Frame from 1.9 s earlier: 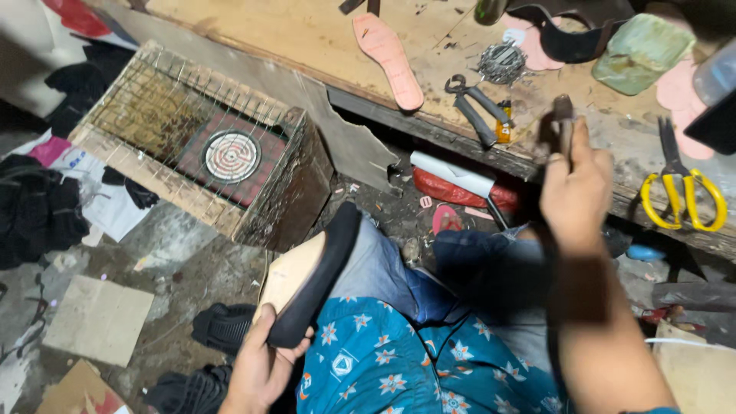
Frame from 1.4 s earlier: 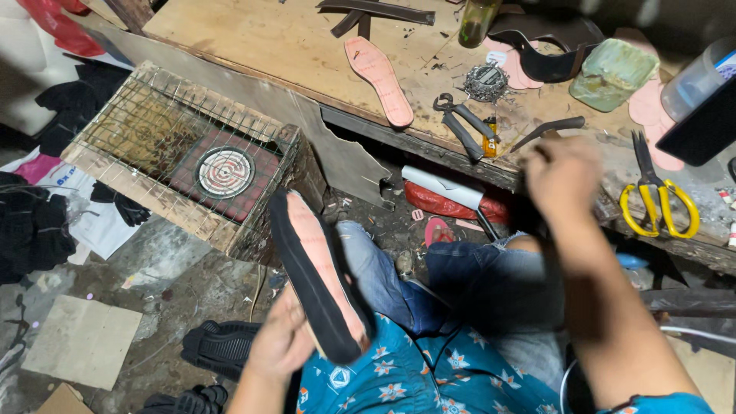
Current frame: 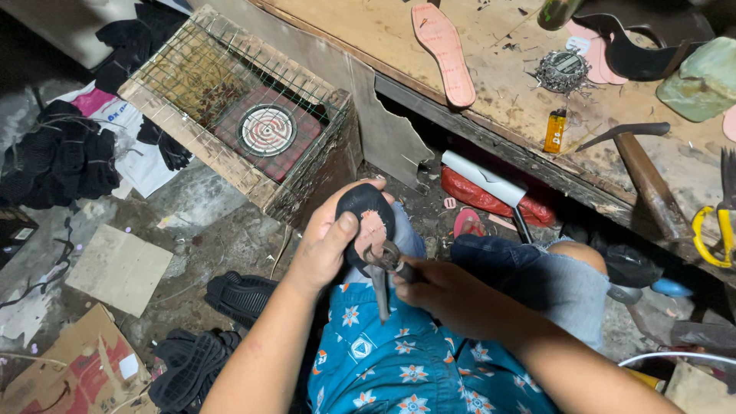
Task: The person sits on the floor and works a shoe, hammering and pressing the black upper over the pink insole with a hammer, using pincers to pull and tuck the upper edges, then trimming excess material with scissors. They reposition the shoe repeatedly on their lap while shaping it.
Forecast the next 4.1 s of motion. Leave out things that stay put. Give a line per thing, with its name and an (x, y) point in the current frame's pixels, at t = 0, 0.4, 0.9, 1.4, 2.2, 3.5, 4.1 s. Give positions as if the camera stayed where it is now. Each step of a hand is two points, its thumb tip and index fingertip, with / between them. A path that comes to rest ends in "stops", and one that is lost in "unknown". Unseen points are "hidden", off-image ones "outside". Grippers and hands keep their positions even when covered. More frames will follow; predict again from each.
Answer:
black shoe on a wooden last: (366, 228) (381, 244) (372, 231) (325, 232) (345, 284) (246, 170) (260, 130)
gray-handled pincers: (385, 274) (414, 308) (404, 265) (471, 143) (511, 103) stops
left hand: (351, 217)/(379, 184) (371, 254)/(402, 213) (372, 223)/(391, 195) (272, 207)/(302, 180) (351, 331)/(318, 274) (234, 192)/(243, 189) (225, 143)/(250, 149)
right hand: (400, 292)/(388, 282) (427, 297)/(399, 298) (392, 275)/(395, 287) (462, 142)/(473, 130) (396, 202)/(386, 221) (352, 247)/(354, 243) (446, 26)/(447, 31)

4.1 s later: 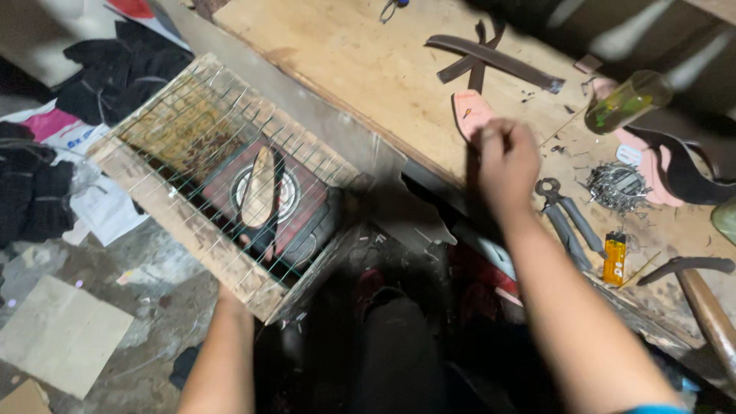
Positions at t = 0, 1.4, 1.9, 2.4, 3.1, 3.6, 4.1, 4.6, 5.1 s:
black shoe on a wooden last: (261, 201) (252, 209) (159, 360) outside outside outside stops
dark leather strap with brown edges: (496, 60) (387, 168) (434, 234) (521, 332) (485, 334) (501, 342) (461, 343) (469, 363) (480, 379)
left hand: (218, 215)/(247, 223) (234, 231)/(248, 226) (123, 377)/(138, 365) (313, 336)/(320, 334) (420, 360)/(415, 320) (399, 305)/(450, 313) (437, 341)/(444, 330) (454, 343)/(460, 339) (485, 351)/(493, 348)
right hand: (491, 121)/(489, 123) (436, 207)/(414, 187) (488, 313)/(476, 280) (477, 359)/(465, 353) (451, 338)/(445, 346) (478, 344)/(467, 349) outside outside (516, 412)/(506, 374)

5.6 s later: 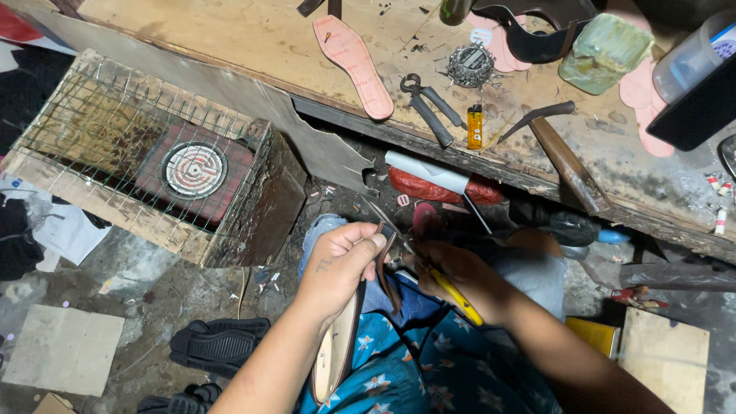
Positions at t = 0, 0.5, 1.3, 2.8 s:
dark leather strap with brown edges: (384, 267) (385, 268) (268, 205) (242, 249)
yellow-handled scissors: (431, 270) (426, 270) (428, 236) (387, 261)
left hand: (381, 240)/(392, 243) (377, 241)/(385, 242) (321, 209)/(324, 199) (344, 225)/(317, 217)
right hand: (418, 285)/(413, 261) (419, 288)/(417, 280) (418, 241)/(403, 219) (379, 276)/(378, 259)

